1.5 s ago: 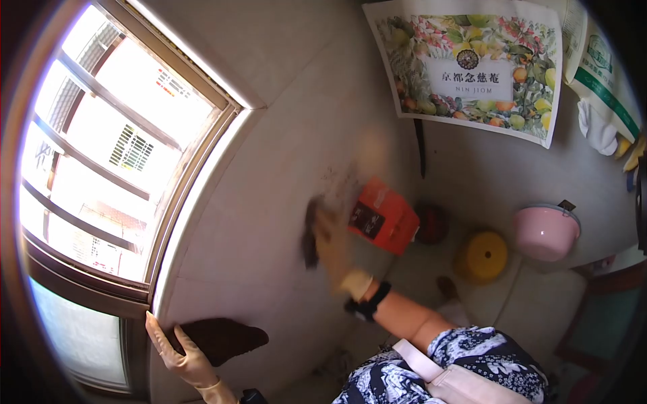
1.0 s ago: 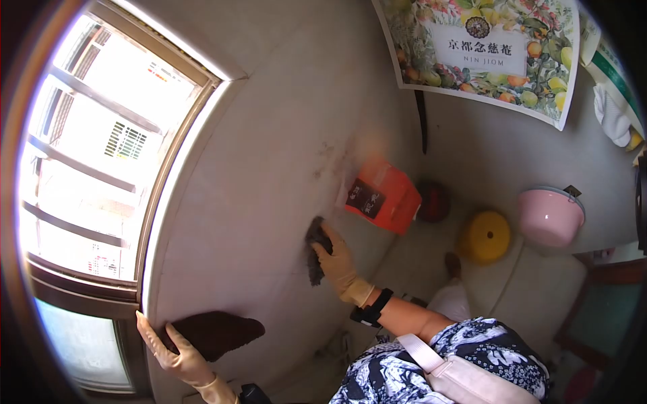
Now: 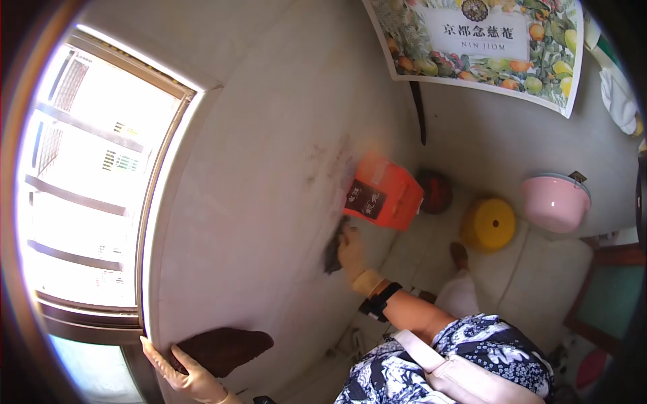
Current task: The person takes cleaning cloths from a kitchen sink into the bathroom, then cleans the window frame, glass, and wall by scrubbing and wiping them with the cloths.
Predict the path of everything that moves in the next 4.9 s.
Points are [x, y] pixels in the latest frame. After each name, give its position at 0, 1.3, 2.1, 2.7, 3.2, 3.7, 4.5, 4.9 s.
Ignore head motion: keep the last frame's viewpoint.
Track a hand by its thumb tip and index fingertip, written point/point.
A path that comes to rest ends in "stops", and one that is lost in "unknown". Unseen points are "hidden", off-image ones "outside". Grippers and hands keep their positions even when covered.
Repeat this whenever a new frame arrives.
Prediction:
gray metallic scouring cloth: [335, 246] [322, 254] [320, 234] [325, 234] [324, 233] [312, 237] [316, 231] [317, 220]
right hand: [340, 233]/[342, 222] [323, 242]/[326, 227] [323, 228]/[324, 219] [328, 226]/[330, 216] [321, 223]/[326, 212] [315, 223]/[318, 211] [325, 209]/[328, 196] [318, 214]/[319, 201]

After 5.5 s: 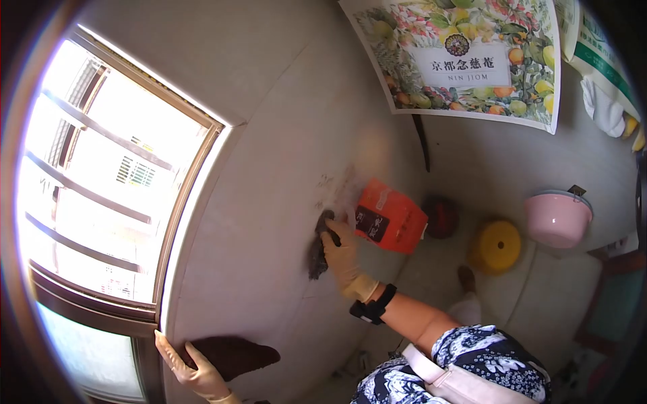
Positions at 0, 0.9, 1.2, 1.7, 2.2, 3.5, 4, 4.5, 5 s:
gray metallic scouring cloth: [319, 245] [301, 236] [298, 226] [321, 262] [337, 261] [324, 240] [327, 236] [301, 274] [302, 263]
right hand: [322, 238]/[324, 227] [305, 226]/[306, 213] [302, 214]/[305, 198] [325, 248]/[327, 235] [346, 245]/[349, 236] [330, 223]/[333, 212] [333, 219]/[337, 211] [301, 262]/[301, 248] [304, 248]/[302, 233]

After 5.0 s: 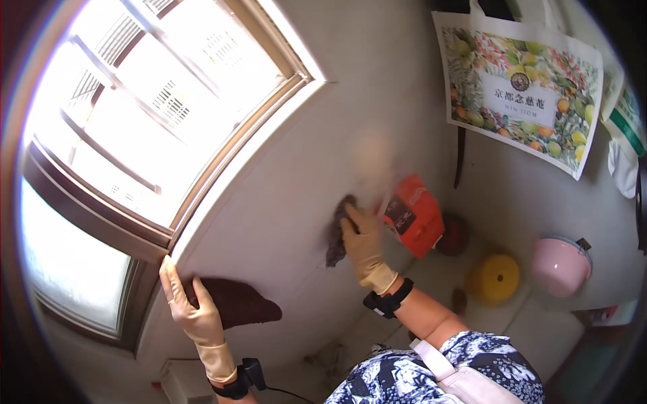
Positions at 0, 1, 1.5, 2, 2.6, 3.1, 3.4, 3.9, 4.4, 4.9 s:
gray metallic scouring cloth: [338, 230] [339, 167] [329, 203] [341, 219] [337, 220] [325, 210] [319, 203] [320, 196] [331, 223] [315, 247]
right hand: [344, 216]/[347, 202] [345, 153]/[340, 142] [335, 199]/[315, 194] [338, 197]/[318, 192] [337, 205]/[318, 199] [326, 195]/[306, 187] [323, 186]/[301, 182] [326, 180]/[310, 176] [332, 202]/[320, 196] [317, 222]/[307, 215]

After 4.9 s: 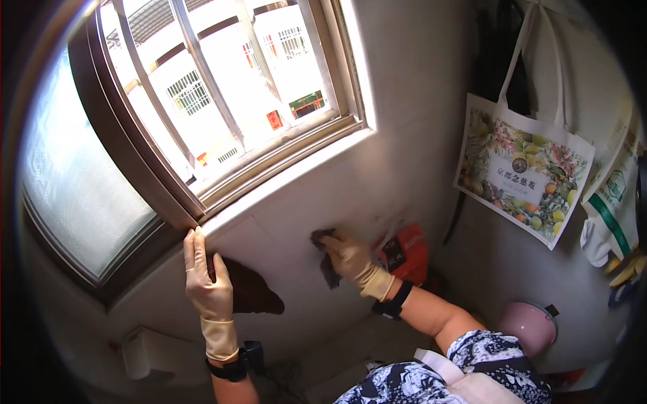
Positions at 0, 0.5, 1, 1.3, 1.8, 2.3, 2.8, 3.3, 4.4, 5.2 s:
gray metallic scouring cloth: [326, 257] [330, 244] [353, 224] [283, 260] [312, 271] [279, 290] [231, 292] [239, 312] [334, 322] [360, 313]
brown cleaning cloth: [246, 290] [244, 290] [241, 295] [239, 294] [261, 372] [283, 392] [301, 401] [305, 381] [121, 329] [124, 307]
left hand: [212, 253]/[199, 228] [213, 255]/[200, 229] [213, 257]/[199, 230] [213, 257]/[200, 231] [235, 350]/[227, 339] [251, 378]/[253, 373] [278, 395]/[285, 392] [282, 380]/[292, 379] [111, 317]/[110, 327] [132, 297]/[122, 297]
right hand: [333, 236]/[326, 229] [335, 229]/[334, 220] [361, 208]/[360, 209] [289, 244]/[275, 235] [309, 251]/[301, 243] [278, 278]/[271, 273] [237, 271]/[229, 261] [232, 302]/[224, 293] [326, 314]/[319, 305] [352, 305]/[346, 295]

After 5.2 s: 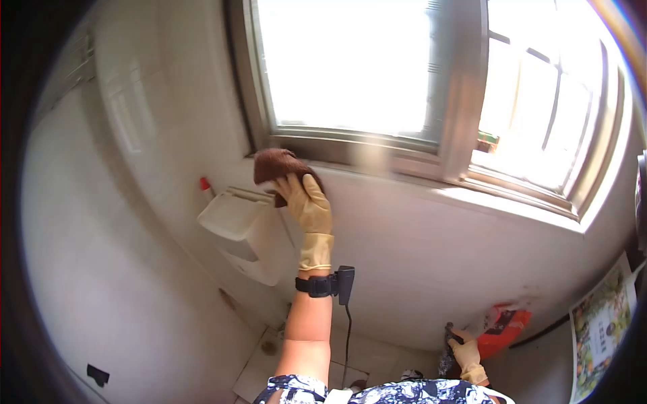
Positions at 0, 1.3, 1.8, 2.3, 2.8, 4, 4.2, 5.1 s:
gray metallic scouring cloth: [448, 350] [499, 396] [497, 395] [492, 389] outside outside outside outside
brown cleaning cloth: [284, 171] [553, 267] [514, 260] [539, 256] [482, 298] [477, 313] [429, 344] [484, 307]
left hand: [309, 172]/[289, 161] [557, 273]/[565, 269] [513, 269]/[525, 263] [539, 262]/[553, 255] [485, 305]/[498, 298] [464, 324]/[469, 310] [429, 344]/[427, 338] [481, 302]/[486, 301]
right hand: [450, 339]/[453, 328] [506, 387]/[512, 379] [504, 387]/[510, 379] [498, 381]/[503, 372] [505, 402]/[510, 394] outside outside outside/[493, 402]

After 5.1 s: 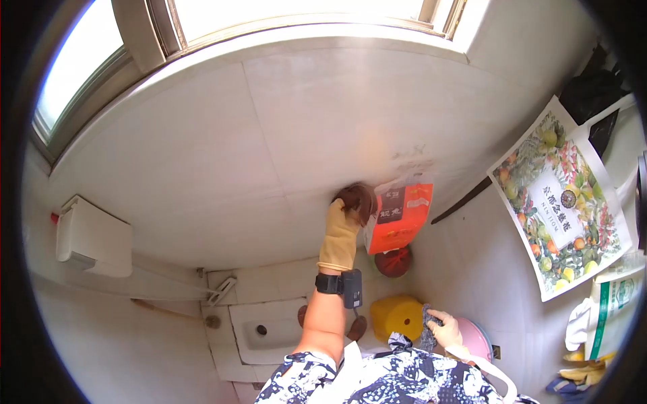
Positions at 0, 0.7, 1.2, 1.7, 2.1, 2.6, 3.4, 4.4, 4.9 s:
brown cleaning cloth: [356, 202] [329, 203] [328, 256] [367, 200] [395, 193] [274, 215] [337, 240] [363, 216] [227, 223]
left hand: [350, 196]/[354, 194] [325, 212]/[327, 202] [334, 250]/[327, 238] [381, 198]/[376, 193] [402, 190]/[406, 187] [251, 215]/[255, 205] [336, 230]/[332, 232] [358, 205]/[356, 204] [201, 223]/[206, 211]

